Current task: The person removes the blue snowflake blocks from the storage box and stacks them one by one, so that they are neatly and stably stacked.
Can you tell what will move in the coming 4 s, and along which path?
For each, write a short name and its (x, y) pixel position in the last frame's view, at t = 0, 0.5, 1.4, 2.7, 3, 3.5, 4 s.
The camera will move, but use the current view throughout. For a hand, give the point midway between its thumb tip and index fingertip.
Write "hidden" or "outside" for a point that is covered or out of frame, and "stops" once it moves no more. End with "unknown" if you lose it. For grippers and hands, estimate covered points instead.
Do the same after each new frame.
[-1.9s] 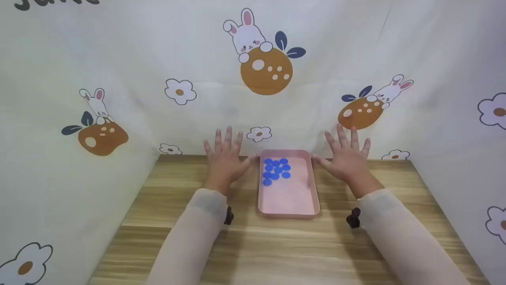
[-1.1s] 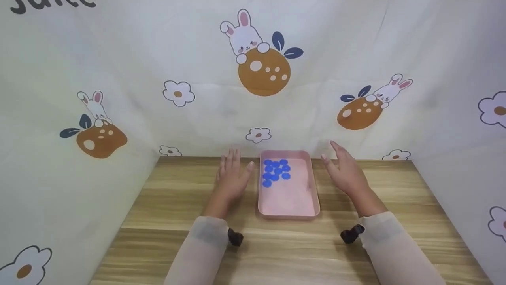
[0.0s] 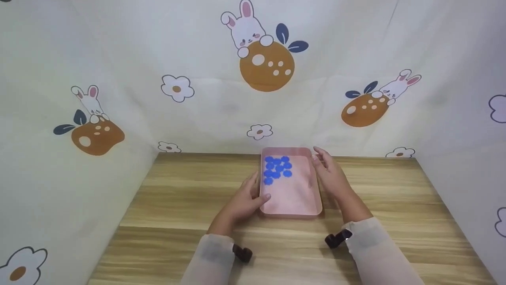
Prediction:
right hand: (310, 154) (303, 153) (286, 162) (284, 172) (285, 174) (285, 177) (285, 178)

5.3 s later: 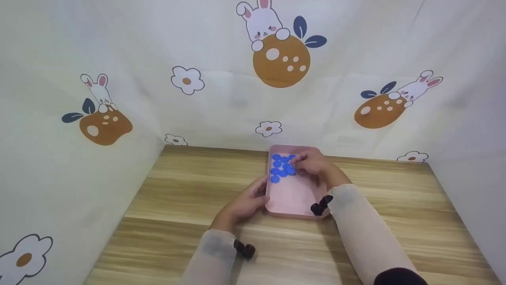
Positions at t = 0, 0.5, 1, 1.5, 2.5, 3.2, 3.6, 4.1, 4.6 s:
blue snowflake block: (290, 169) (309, 159) (332, 160) (338, 171) stops
right hand: (289, 167) (308, 157) (332, 159) (339, 169) (341, 172) (338, 165) (327, 155) (308, 146) (299, 150)

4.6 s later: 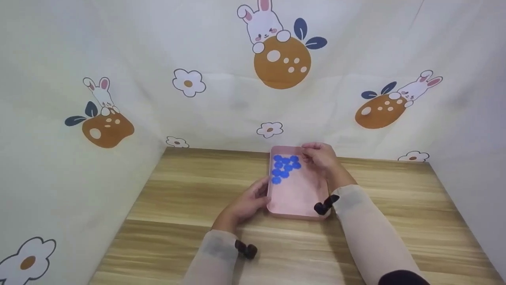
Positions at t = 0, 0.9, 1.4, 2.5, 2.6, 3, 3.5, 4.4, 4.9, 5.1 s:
blue snowflake block: (296, 165) (296, 165) (295, 164) (296, 160) (295, 158) (294, 153) (312, 151) (340, 170) stops
right hand: (300, 151) (294, 162) (293, 167) (294, 162) (294, 161) (294, 153) (313, 151) (341, 170) stops

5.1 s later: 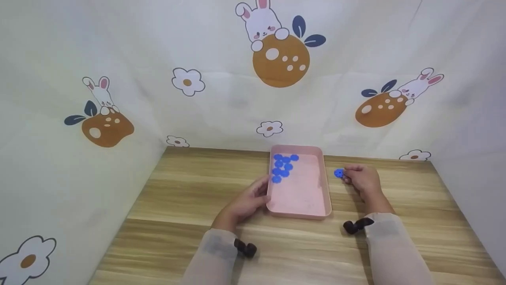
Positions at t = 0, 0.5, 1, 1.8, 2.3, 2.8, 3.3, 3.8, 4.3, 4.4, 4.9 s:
right hand: (341, 172) (341, 173) (341, 172) (324, 158) (306, 151) (294, 152) (293, 156) (293, 160) stops

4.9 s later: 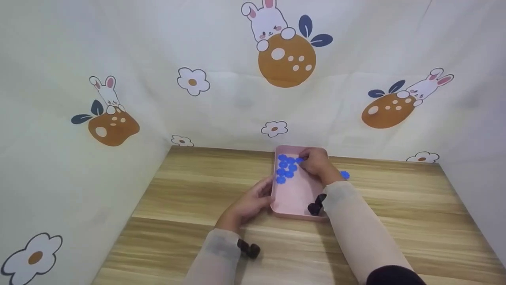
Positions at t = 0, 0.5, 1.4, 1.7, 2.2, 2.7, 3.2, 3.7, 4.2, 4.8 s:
blue snowflake block: (300, 160) (299, 160) (301, 160) (301, 160) (300, 148) (311, 144) (346, 156) (346, 170) (344, 173) (344, 174)
right hand: (297, 163) (297, 163) (298, 162) (297, 163) (298, 150) (311, 143) (345, 156) (348, 169) stops

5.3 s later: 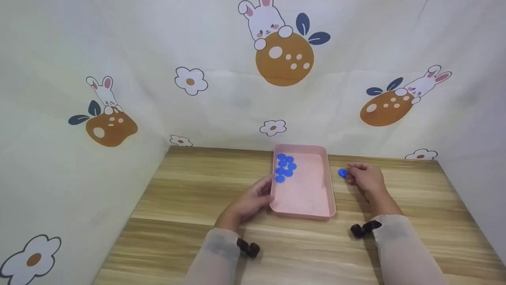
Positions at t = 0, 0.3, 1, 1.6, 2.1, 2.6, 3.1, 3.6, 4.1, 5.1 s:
blue snowflake block: (289, 173) (289, 173) (289, 173) (289, 173) (289, 173) (289, 173) (289, 173) (288, 173) (289, 171) (310, 159)
right hand: (345, 168) (338, 163) (306, 159) (289, 153) (287, 157) (286, 169) (286, 174) (287, 176) (287, 171) (310, 158)

